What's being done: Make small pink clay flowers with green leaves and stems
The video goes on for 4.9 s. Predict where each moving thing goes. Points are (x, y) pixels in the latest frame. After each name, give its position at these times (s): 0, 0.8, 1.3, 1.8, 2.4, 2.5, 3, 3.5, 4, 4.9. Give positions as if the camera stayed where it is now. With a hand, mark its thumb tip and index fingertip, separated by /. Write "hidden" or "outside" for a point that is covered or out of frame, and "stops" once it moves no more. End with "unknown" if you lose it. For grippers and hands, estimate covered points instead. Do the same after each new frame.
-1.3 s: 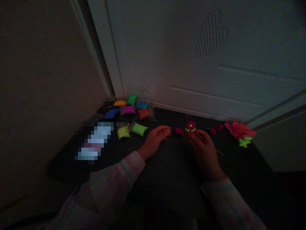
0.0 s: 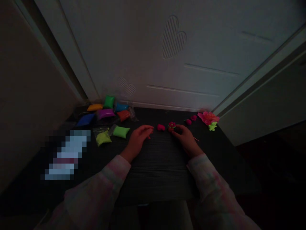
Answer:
pink clay flower with green leaves in a brown pot: (172, 127) (174, 126) (165, 132) (160, 129) (159, 129) (159, 128) (159, 128) (158, 128) (161, 127) (161, 128)
left hand: (152, 129)/(154, 129) (155, 131)/(155, 129) (160, 137)/(160, 135) (158, 134)/(157, 132) stops
right hand: (172, 132)/(172, 126) (172, 131)/(172, 126) (165, 140)/(161, 133) (162, 134)/(162, 134) (161, 135)/(161, 134) (161, 134)/(161, 133) (161, 135)/(161, 133) (162, 134)/(161, 134) (163, 134)/(162, 131) (160, 135)/(160, 131)

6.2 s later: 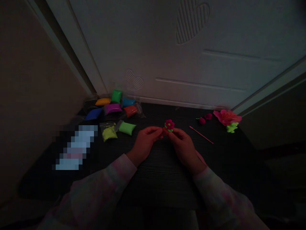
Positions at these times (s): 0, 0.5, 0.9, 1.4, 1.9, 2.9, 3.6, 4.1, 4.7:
pink clay flower with green leaves in a brown pot: (168, 127) (166, 128) (165, 129) (163, 130) (162, 131) (167, 134) (163, 129) (167, 127) (167, 128)

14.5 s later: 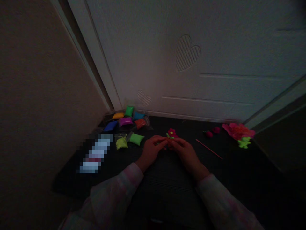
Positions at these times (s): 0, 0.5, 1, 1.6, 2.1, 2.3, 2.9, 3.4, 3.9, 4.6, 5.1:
pink clay flower with green leaves in a brown pot: (171, 137) (172, 138) (174, 135) (169, 138) (167, 140) (167, 140) (166, 140) (164, 141) (164, 141) (163, 141) (168, 139)
left hand: (168, 142)/(168, 140) (168, 143)/(168, 142) (169, 143)/(168, 137) (170, 144)/(165, 138) (168, 141)/(166, 143) (168, 141)/(167, 144) (168, 141)/(166, 144) (167, 143)/(165, 145) (166, 143)/(165, 146) (166, 143)/(165, 147) (165, 139)/(165, 138)
right hand: (171, 142)/(170, 141) (171, 143)/(170, 141) (173, 142)/(172, 139) (174, 144)/(175, 140) (173, 146)/(172, 142) (173, 146)/(172, 143) (173, 146)/(171, 143) (171, 148)/(169, 144) (171, 148)/(167, 144) (170, 148)/(166, 144) (173, 145)/(172, 139)

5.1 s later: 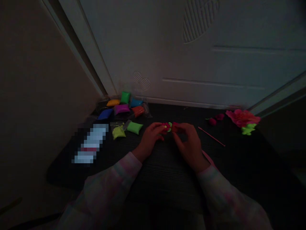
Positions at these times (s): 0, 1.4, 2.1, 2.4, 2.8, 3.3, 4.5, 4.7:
left hand: (165, 127)/(165, 127) (169, 135)/(168, 122) (171, 136)/(172, 126) (169, 130)/(171, 127) (169, 130)/(170, 127) (171, 131)/(171, 128) (171, 132)/(170, 124) (171, 132)/(169, 125)

